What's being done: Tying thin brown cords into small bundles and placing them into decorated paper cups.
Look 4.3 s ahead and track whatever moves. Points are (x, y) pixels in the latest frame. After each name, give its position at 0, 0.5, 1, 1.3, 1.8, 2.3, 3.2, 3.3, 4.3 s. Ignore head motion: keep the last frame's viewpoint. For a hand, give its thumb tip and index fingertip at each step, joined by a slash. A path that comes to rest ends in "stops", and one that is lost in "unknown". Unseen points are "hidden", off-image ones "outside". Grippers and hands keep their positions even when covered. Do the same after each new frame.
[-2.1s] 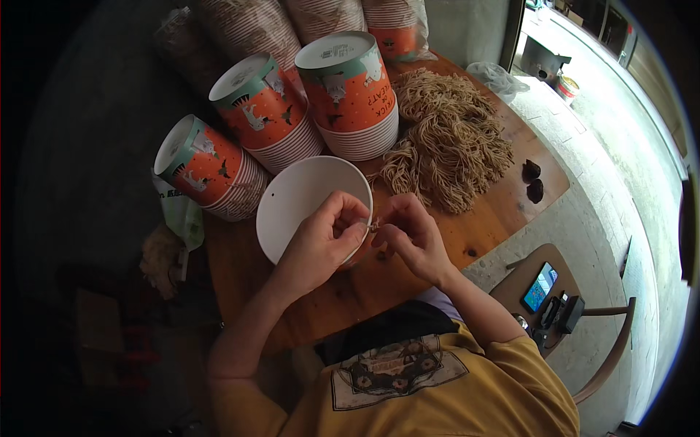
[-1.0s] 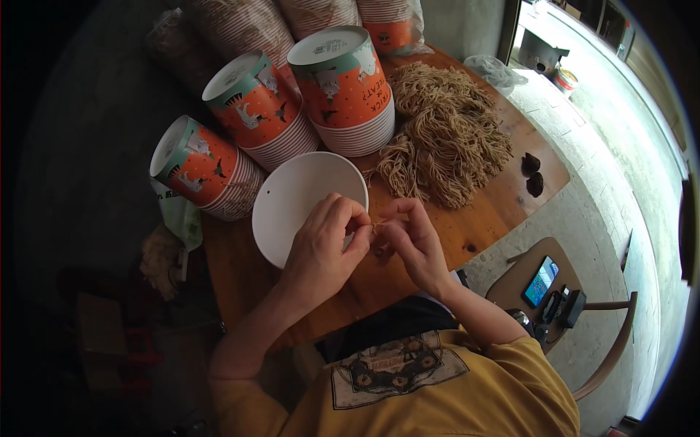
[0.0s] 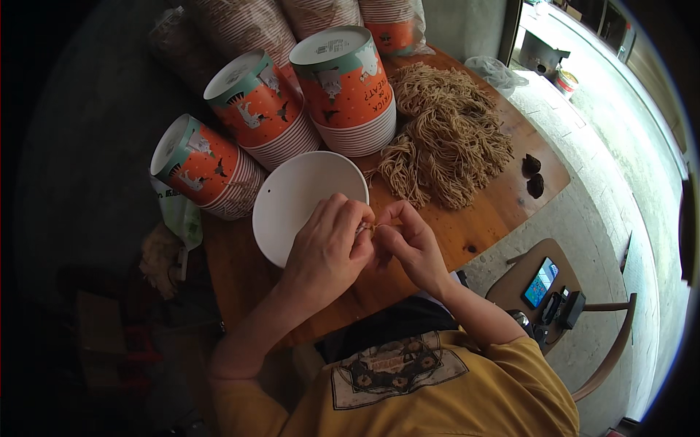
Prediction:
right hand: (382, 225)/(382, 223) (379, 228)/(378, 224) (382, 228)/(382, 216) (388, 220)/(383, 217) (391, 215)/(388, 214) (393, 213)/(384, 216) (380, 228)/(381, 221) stops

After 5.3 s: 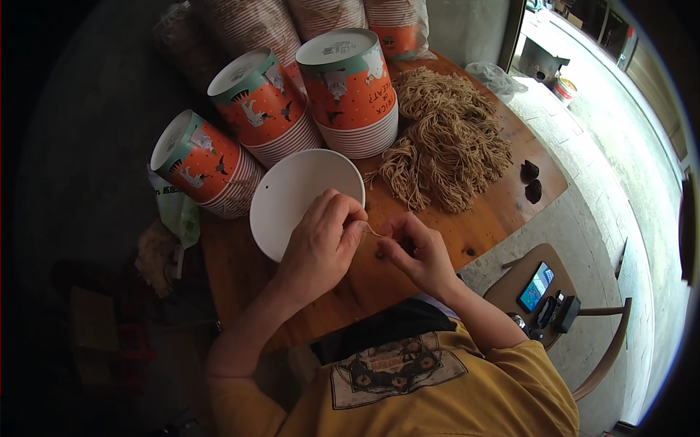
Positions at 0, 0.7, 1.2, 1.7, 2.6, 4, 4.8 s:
orange decorated paper cup with white interior: (306, 206) (301, 207) (306, 209) (299, 209) (317, 201) (309, 192) (293, 206)
thin brown cord: (371, 228) (366, 236) (373, 244) (366, 241) (366, 244) (310, 190) (323, 200)
left hand: (363, 226)/(356, 219) (353, 229)/(349, 218) (358, 243)/(356, 238) (353, 238)/(351, 235) (364, 257)/(367, 241) (256, 226)/(262, 229) (326, 239)/(322, 215)
right hand: (379, 243)/(383, 231) (378, 245)/(382, 239) (376, 252)/(385, 244) (381, 248)/(383, 244) (382, 258)/(377, 243) (449, 140)/(423, 128) (423, 171)/(411, 180)

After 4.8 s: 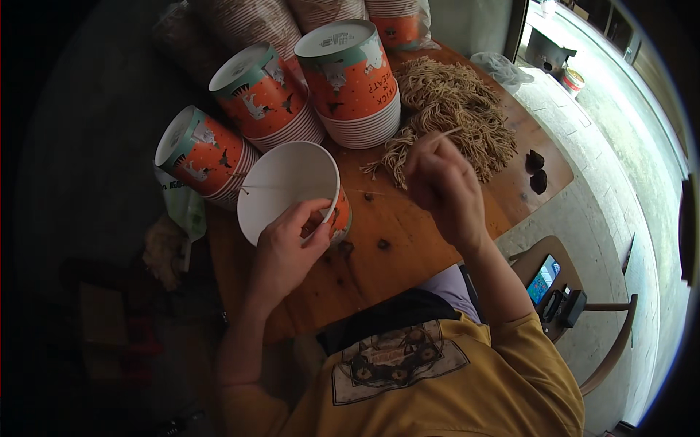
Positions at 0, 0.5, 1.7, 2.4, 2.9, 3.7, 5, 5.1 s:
thin brown cord: (323, 190) (306, 185) (302, 180) (308, 185) (308, 187) (306, 190) (340, 192) (342, 191)
left hand: (328, 228)/(325, 205) (307, 225)/(319, 193) (319, 231)/(334, 195) (343, 210)/(342, 208) (342, 216)/(345, 214) (336, 217)/(345, 208) (350, 189)/(359, 188) (350, 191)/(359, 190)
right hand: (424, 160)/(411, 169) (361, 220)/(361, 214) (350, 212)/(358, 207) (356, 219)/(363, 214) (358, 222)/(365, 219) (360, 218)/(366, 216) (344, 188)/(347, 183) (345, 183)/(348, 177)

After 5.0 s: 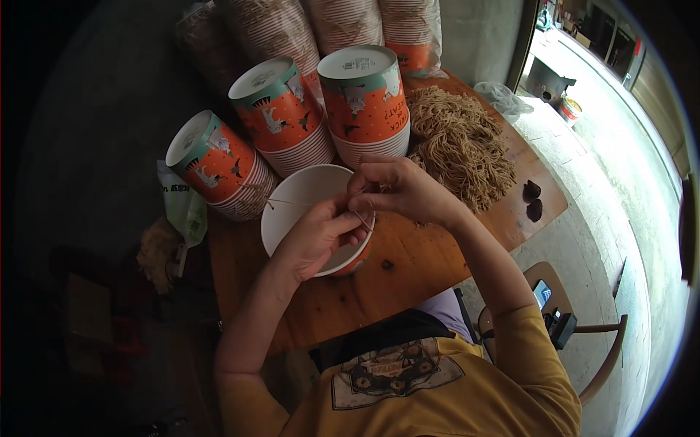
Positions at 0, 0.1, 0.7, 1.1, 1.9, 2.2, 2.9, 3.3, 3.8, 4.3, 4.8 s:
thin brown cord: (352, 211) (355, 210) (365, 196) (364, 196) (355, 206) (330, 203) (324, 201) (353, 194) (321, 199) (338, 199) (324, 199)
left hand: (362, 209)/(370, 209) (362, 211)/(370, 211) (364, 205)/(370, 206) (364, 207)/(370, 207) (368, 225)/(366, 206) (366, 221)/(365, 200) (359, 219)/(368, 201) (346, 209)/(347, 191) (356, 216)/(354, 208) (357, 214)/(355, 203) (353, 214)/(354, 212)
right hand: (357, 208)/(360, 203) (358, 203)/(360, 197) (369, 227)/(383, 221) (370, 228)/(374, 218) (391, 219)/(390, 214) (378, 225)/(383, 211) (374, 224)/(379, 211) stops

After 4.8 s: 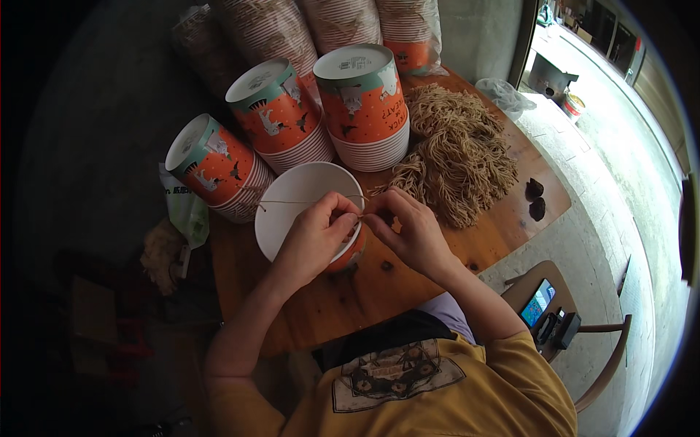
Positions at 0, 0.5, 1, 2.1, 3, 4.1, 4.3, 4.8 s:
thin brown cord: (322, 201) (339, 203) (342, 203) (325, 195) stops
right hand: (369, 222)/(373, 211) (370, 219)/(374, 208) (370, 217)/(367, 211) (373, 207)/(368, 211) (375, 208)/(372, 213) (376, 219)/(378, 214) (386, 212)/(386, 212) (372, 221)/(373, 210)

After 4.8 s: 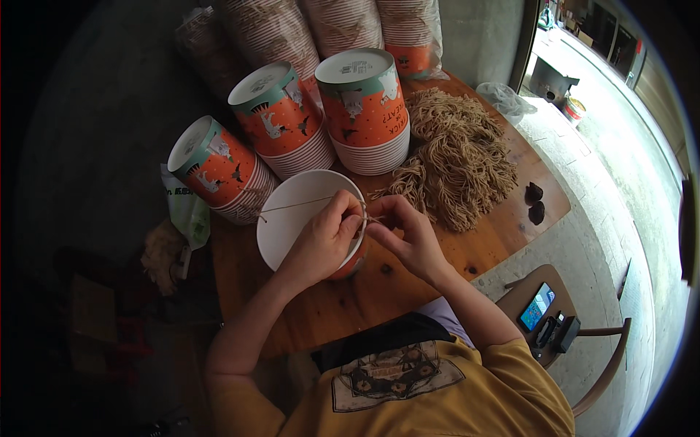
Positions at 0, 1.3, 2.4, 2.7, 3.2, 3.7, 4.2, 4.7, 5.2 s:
orange decorated paper cup with white interior: (312, 225) (323, 235) (325, 236) (323, 235) (324, 218) (325, 219) (301, 284) (184, 137) (208, 160)
thin brown cord: (330, 198) (304, 214) (330, 217) (328, 215) (371, 211) (339, 208) (355, 203) (296, 208) (250, 212)
left hand: (357, 217)/(356, 217) (372, 230)/(375, 218) (385, 242)/(377, 234) (379, 240)/(373, 234) (363, 259)/(353, 256) (371, 262)/(370, 244) (279, 227)/(279, 196) (116, 152)/(135, 128) (202, 177)/(167, 157)
right hand: (371, 224)/(373, 213) (382, 234)/(387, 223) (393, 236)/(403, 233) (396, 245)/(404, 236) (398, 226)/(391, 219) (374, 255)/(369, 245) (368, 270)/(347, 226) (196, 104)/(211, 90) (239, 100)/(248, 81)

